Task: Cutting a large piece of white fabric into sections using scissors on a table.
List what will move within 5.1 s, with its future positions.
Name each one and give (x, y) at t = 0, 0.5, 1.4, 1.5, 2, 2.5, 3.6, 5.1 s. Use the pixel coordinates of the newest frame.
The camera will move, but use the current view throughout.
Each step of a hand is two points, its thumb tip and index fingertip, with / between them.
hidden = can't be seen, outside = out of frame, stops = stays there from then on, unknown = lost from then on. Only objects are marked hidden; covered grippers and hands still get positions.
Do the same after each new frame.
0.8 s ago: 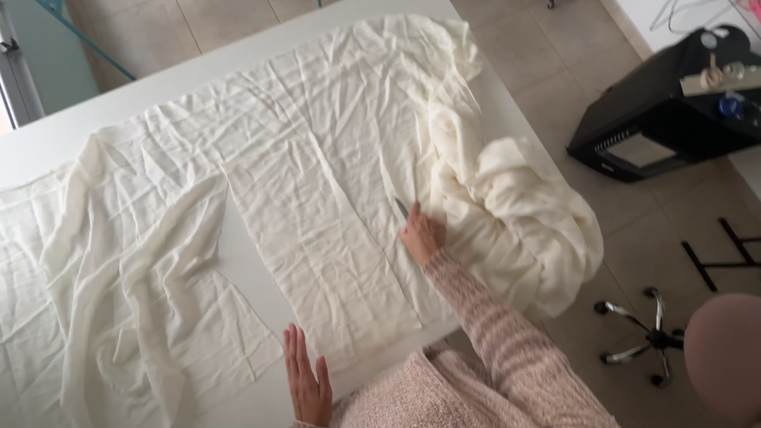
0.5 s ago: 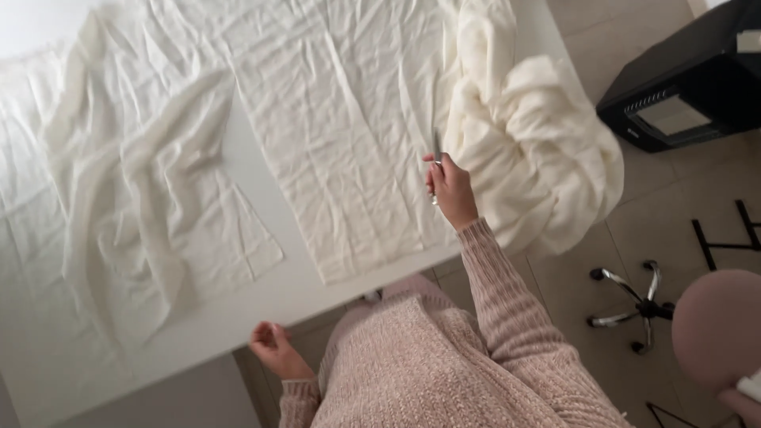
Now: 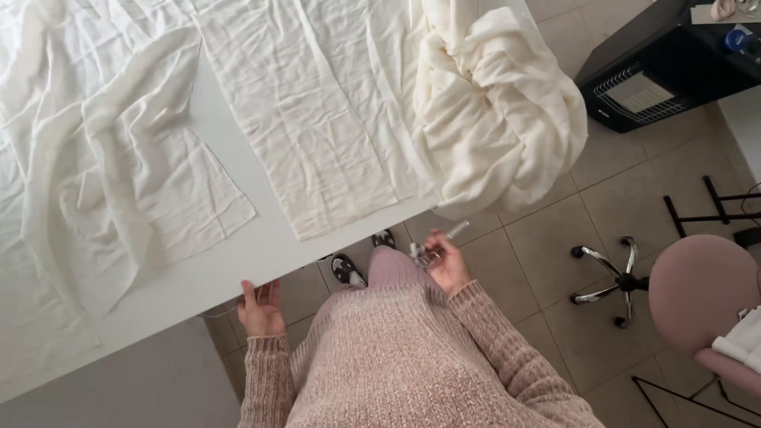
metal scissors: (438, 244) (434, 264) (407, 248) (405, 244) (411, 269) (403, 265) (412, 238) (405, 212)
left hand: (243, 282)/(247, 290) (338, 266)/(337, 258) (364, 212)/(351, 186) (365, 213)/(352, 186) (399, 242)/(391, 220) (396, 237)/(410, 247) (399, 240)/(390, 210) (400, 237)/(393, 209)
right hand: (440, 236)/(433, 234) (432, 256)/(423, 275) (409, 256)/(403, 260) (406, 253)/(399, 256) (412, 279)/(408, 262) (418, 289)/(403, 271) (399, 248)/(410, 257) (391, 228)/(405, 236)

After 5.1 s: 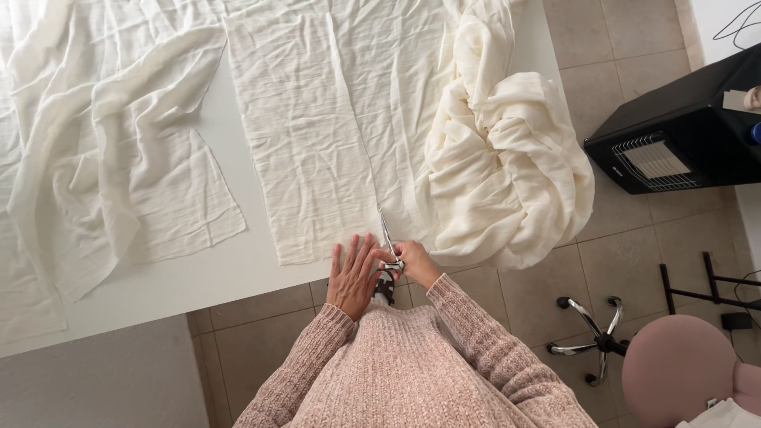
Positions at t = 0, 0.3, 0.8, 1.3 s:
metal scissors: (390, 244) (387, 236) (384, 223) (380, 215)
right hand: (373, 258)/(385, 269) (373, 253)/(385, 263) (374, 244)/(385, 253) (363, 226)/(377, 241)

